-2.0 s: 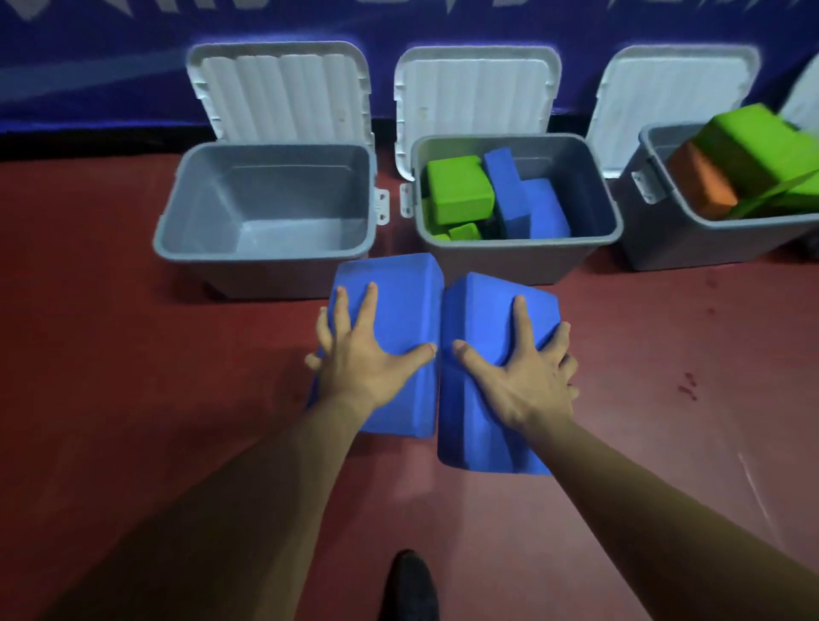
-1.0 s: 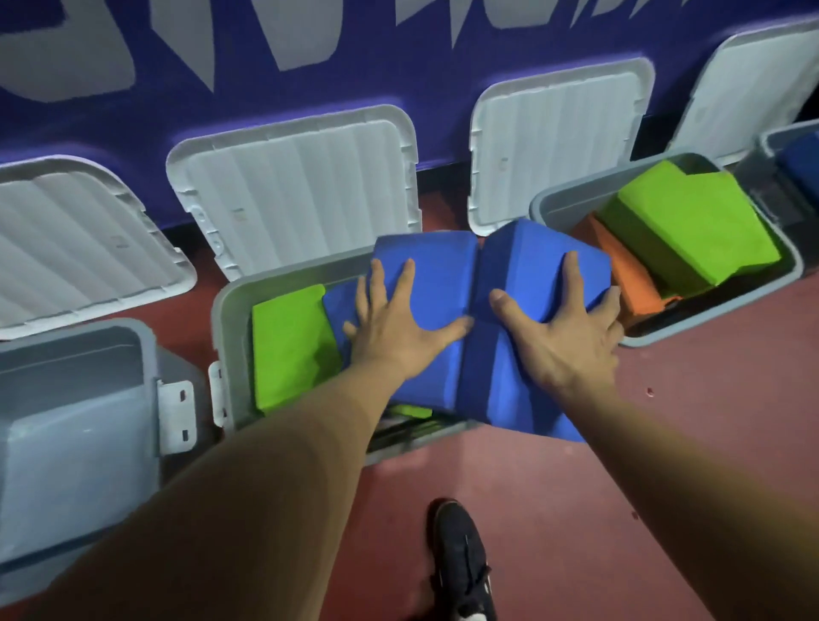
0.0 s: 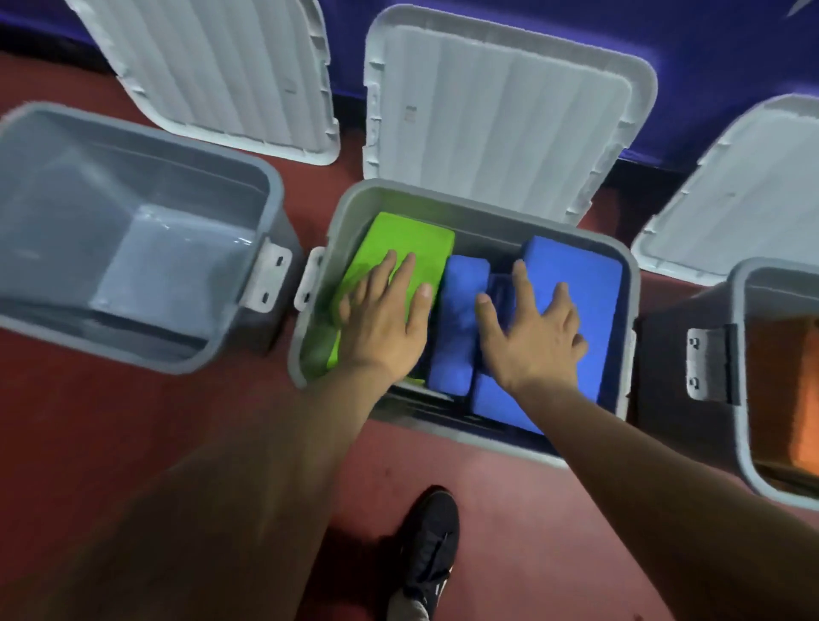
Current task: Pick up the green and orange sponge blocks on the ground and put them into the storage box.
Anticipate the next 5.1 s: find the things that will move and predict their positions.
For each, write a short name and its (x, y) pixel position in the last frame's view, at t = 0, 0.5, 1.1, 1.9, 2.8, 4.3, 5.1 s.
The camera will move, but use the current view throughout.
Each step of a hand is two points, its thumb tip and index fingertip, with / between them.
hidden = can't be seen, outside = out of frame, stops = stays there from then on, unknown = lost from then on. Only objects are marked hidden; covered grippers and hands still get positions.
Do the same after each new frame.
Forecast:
left hand: (422, 285)/(408, 254) outside outside unknown
right hand: (485, 297)/(523, 262) outside outside unknown

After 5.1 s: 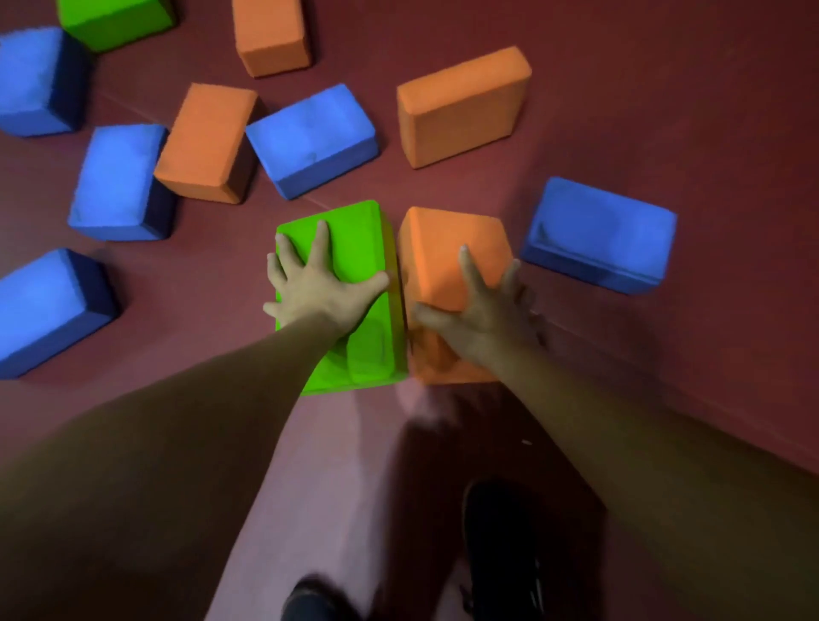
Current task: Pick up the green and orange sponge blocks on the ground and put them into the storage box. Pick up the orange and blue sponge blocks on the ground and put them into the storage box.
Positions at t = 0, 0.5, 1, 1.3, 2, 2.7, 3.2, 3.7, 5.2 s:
green sponge block: (343, 297) (748, 296) outside hidden hidden hidden hidden hidden hidden
orange sponge block: (461, 294) outside hidden hidden hidden hidden hidden hidden hidden
left hand: (390, 275)/(321, 223) outside unknown
right hand: (414, 310)/(466, 247) outside unknown

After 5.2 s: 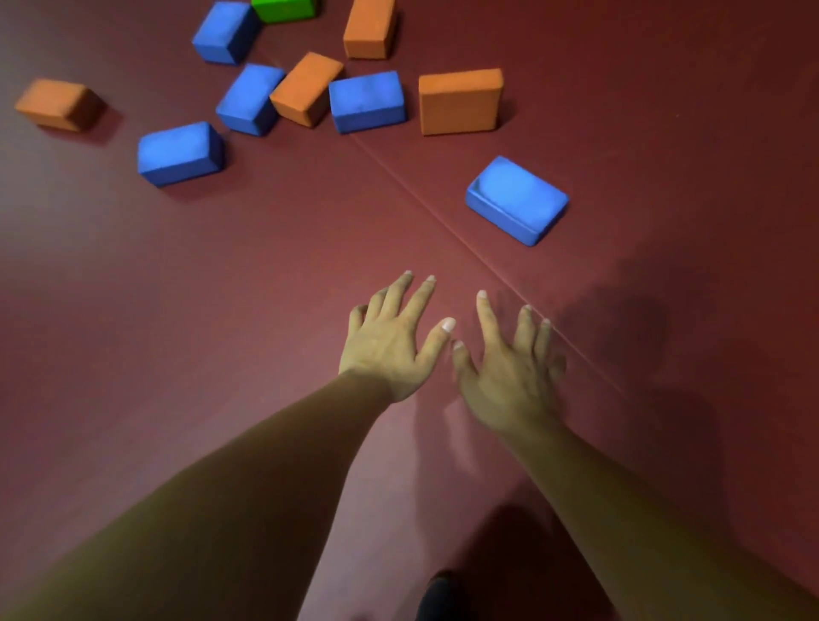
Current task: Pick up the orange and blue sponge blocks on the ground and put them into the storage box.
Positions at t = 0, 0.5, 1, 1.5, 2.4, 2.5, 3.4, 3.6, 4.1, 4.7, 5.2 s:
blue sponge block: (517, 200) (517, 200) (517, 200) (542, 169) (597, 157) (628, 167) outside outside outside hidden outside
orange sponge block: (461, 101) (461, 101) (461, 101) (461, 101) (530, 74) (567, 70) outside outside hidden hidden hidden
left hand: (447, 324)/(429, 278) (492, 175)/(476, 161) (505, 173)/(486, 169) (518, 103)/(496, 91) (594, 68)/(580, 52) (633, 71)/(631, 42) outside outside unknown
right hand: (459, 342)/(490, 290) (497, 221)/(512, 184) (497, 211)/(509, 173) (521, 162)/(539, 124) (581, 96)/(639, 91) (621, 96)/(687, 96) outside outside unknown

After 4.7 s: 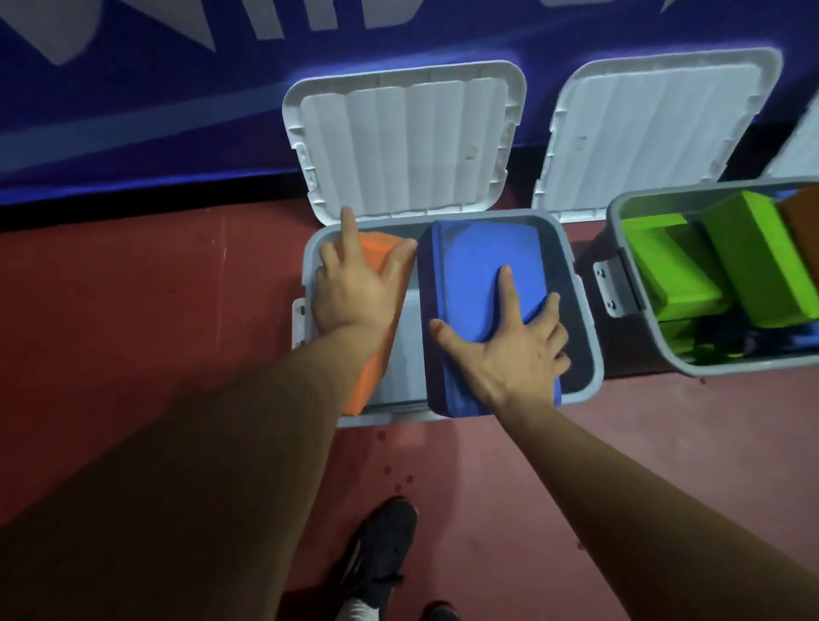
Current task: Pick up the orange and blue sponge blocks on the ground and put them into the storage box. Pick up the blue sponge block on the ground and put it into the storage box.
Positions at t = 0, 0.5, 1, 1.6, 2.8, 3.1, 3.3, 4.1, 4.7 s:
blue sponge block: (488, 316) (480, 353) stops
orange sponge block: (371, 320) (385, 357) stops
left hand: (407, 240)/(342, 207) (484, 272)/(464, 243) outside unknown
right hand: (434, 321)/(508, 267) (489, 309)/(523, 283) outside unknown

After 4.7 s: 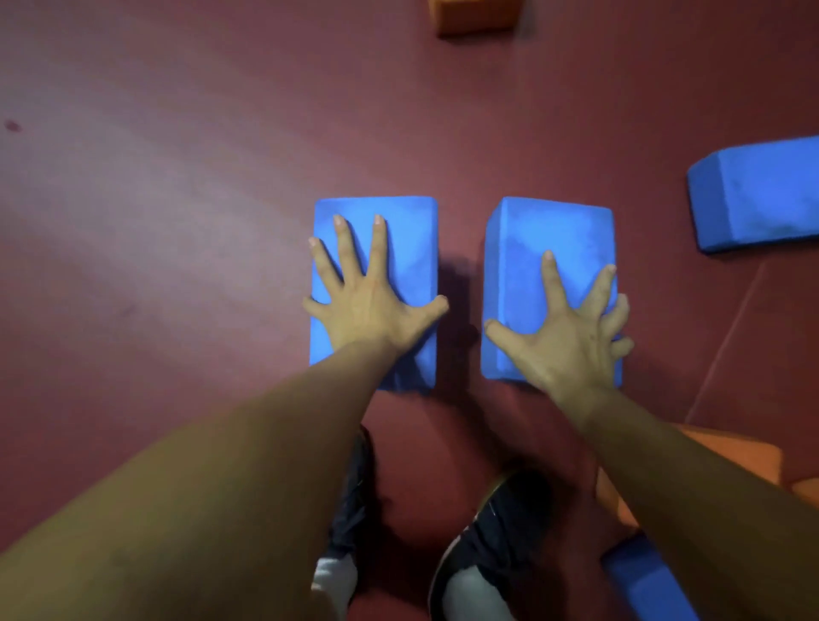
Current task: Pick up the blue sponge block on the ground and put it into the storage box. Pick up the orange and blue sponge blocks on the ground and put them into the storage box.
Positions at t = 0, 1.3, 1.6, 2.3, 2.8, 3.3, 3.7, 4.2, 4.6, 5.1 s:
blue sponge block: (375, 292) hidden hidden hidden hidden hidden outside outside outside hidden
blue sponge block: (552, 292) hidden hidden hidden hidden hidden outside outside hidden hidden

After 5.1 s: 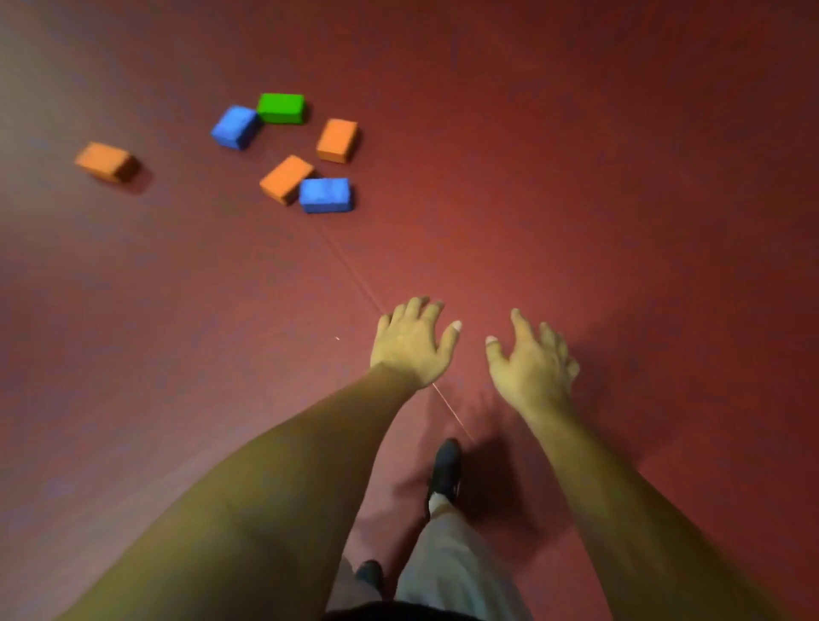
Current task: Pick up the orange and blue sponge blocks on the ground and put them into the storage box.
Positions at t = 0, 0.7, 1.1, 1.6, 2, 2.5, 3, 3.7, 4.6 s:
orange sponge block: (287, 178) (287, 178) (287, 178) (287, 178) (287, 178) (291, 179) (292, 182) (287, 189) (161, 120)
blue sponge block: (325, 195) (325, 195) (325, 195) (325, 195) (325, 195) (328, 194) (335, 185) (332, 183) (209, 53)
left hand: (455, 323)/(437, 299) (338, 110)/(315, 107) (293, 36)/(274, 47) (298, 136)/(285, 142) (305, 167)/(292, 162) (298, 168)/(282, 160) (307, 175)/(284, 162) (307, 180)/(281, 167) (158, 57)/(113, 83)
right hand: (494, 337)/(520, 310) (373, 129)/(382, 113) (325, 71)/(328, 59) (310, 158)/(306, 145) (320, 201)/(308, 181) (324, 207)/(306, 188) (322, 196)/(315, 172) (314, 189)/(316, 168) (181, 57)/(169, 33)

